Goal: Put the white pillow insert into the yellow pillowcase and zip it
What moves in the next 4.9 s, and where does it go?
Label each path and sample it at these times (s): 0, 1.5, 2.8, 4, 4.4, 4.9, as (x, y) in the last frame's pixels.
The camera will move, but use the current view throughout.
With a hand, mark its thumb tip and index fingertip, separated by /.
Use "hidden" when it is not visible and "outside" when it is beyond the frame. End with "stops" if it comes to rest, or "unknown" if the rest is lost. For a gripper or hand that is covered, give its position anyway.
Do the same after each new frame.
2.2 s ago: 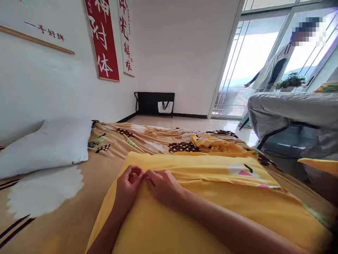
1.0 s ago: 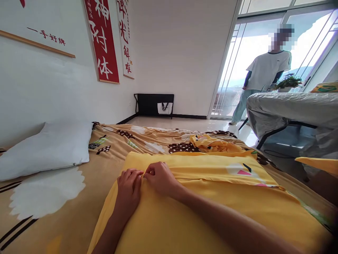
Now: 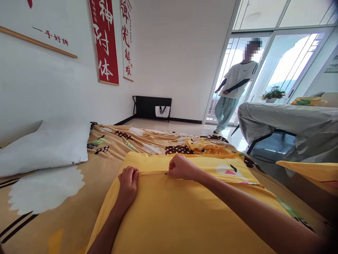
yellow pillowcase with pillow inside: (190, 205) (191, 209) (195, 204) (200, 191) (201, 187) (205, 188)
left hand: (137, 171)/(138, 176) (167, 162)/(164, 171) (198, 163)/(199, 169) (215, 172)/(215, 171) (227, 172)/(227, 178) (230, 174)/(228, 178)
right hand: (173, 174)/(171, 176) (211, 175)/(208, 177) (209, 168)/(208, 172) (237, 178)/(237, 181) (240, 178)/(241, 181) (252, 180)/(254, 183)

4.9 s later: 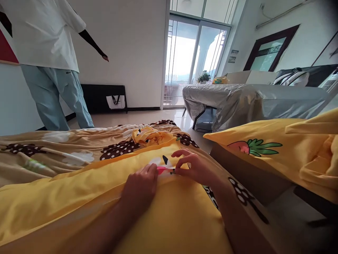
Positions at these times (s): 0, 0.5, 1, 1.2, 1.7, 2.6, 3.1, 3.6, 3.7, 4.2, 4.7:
yellow pillowcase with pillow inside: (116, 212) (131, 206) (140, 203) (140, 203) (142, 200) (143, 199) (128, 214) outside outside outside outside
left hand: (154, 171)/(154, 176) (161, 176)/(163, 173) (170, 167)/(173, 166) (172, 164)/(172, 168) (173, 164)/(172, 168) (175, 166)/(174, 171) unknown
right hand: (174, 171)/(176, 174) (180, 176)/(182, 177) (181, 171)/(181, 176) (180, 171)/(180, 175) (185, 168)/(187, 171) (182, 168)/(185, 170) (181, 169)/(177, 164) (181, 176)/(179, 178) (182, 172)/(182, 175) (171, 179)/(169, 180) (117, 157)/(121, 141)

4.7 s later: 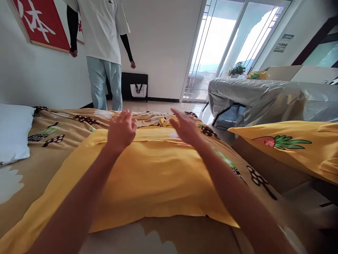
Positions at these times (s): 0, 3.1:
left hand: (134, 127)/(133, 120) (126, 134)/(129, 121)
right hand: (169, 128)/(168, 119) (198, 139)/(200, 125)

